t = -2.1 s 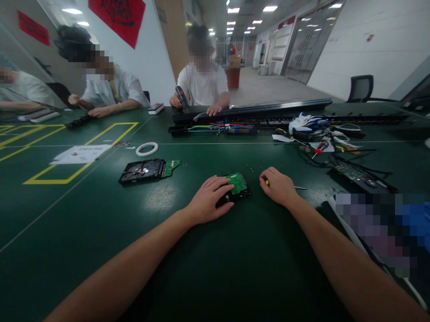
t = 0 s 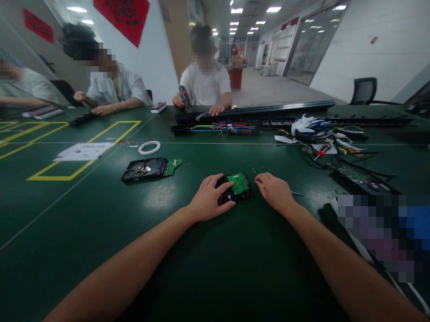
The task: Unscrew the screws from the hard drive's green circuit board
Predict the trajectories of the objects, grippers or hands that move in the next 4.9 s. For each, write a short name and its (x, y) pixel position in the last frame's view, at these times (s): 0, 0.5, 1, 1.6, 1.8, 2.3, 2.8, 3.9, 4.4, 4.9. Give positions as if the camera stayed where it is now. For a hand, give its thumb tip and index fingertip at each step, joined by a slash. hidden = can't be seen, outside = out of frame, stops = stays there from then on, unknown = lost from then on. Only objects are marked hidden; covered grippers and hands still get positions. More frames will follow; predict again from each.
black and yellow screwdriver: (265, 187) (263, 188) (258, 188) (255, 190) (254, 190) (254, 189) (259, 186) (254, 190) stops
right hand: (258, 181)/(256, 181) (257, 182)/(254, 180) (250, 184)/(248, 182) (246, 185)/(245, 185) (244, 185)/(244, 185) (243, 185)/(243, 186) (248, 180)/(246, 179) (249, 187)/(243, 187) stops

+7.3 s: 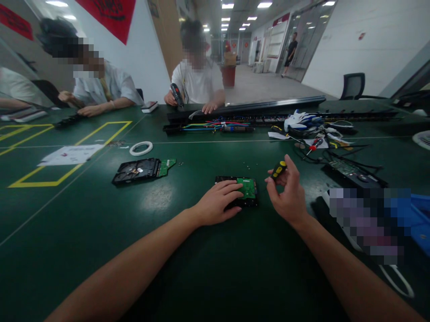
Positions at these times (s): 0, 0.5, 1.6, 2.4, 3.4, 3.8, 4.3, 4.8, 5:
black and yellow screwdriver: (277, 172) (279, 171) (267, 176) stops
right hand: (269, 180)/(285, 155) (272, 180)/(290, 156) (261, 186)/(277, 163) (259, 186)/(275, 164) stops

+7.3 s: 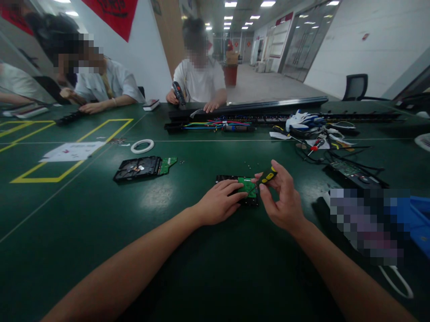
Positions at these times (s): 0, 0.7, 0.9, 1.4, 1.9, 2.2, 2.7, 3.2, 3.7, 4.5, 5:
black and yellow screwdriver: (265, 178) (264, 179) (267, 181) (260, 175) (262, 170) (262, 171) (261, 171) (262, 174) (264, 174) (262, 176) (255, 168)
right hand: (261, 188)/(271, 162) (261, 185)/(267, 164) (257, 186)/(268, 166) (262, 178)/(258, 159) (259, 172)/(256, 157) (257, 170)/(255, 164) (259, 170)/(254, 161) (263, 176)/(262, 162) (263, 177)/(263, 161) (261, 177)/(259, 167) (253, 168)/(249, 160)

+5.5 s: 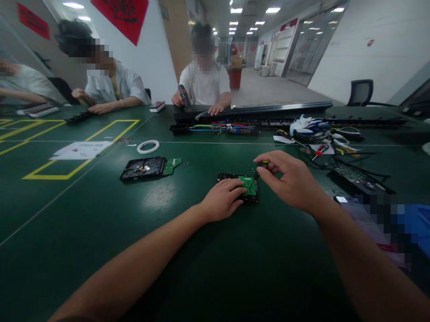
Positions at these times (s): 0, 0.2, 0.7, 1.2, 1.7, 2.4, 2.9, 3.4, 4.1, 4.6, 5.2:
black and yellow screwdriver: (259, 171) (256, 174) (255, 174) (257, 170) (253, 168) stops
right hand: (260, 169)/(255, 163) (255, 168)/(251, 168) (256, 166)/(252, 167) (258, 165)/(255, 160) (255, 158)/(253, 160) (252, 160)/(246, 159) (255, 160)/(250, 158) (256, 162)/(250, 160) (256, 161)/(251, 162) (256, 161)/(251, 161) (252, 160)/(249, 164)

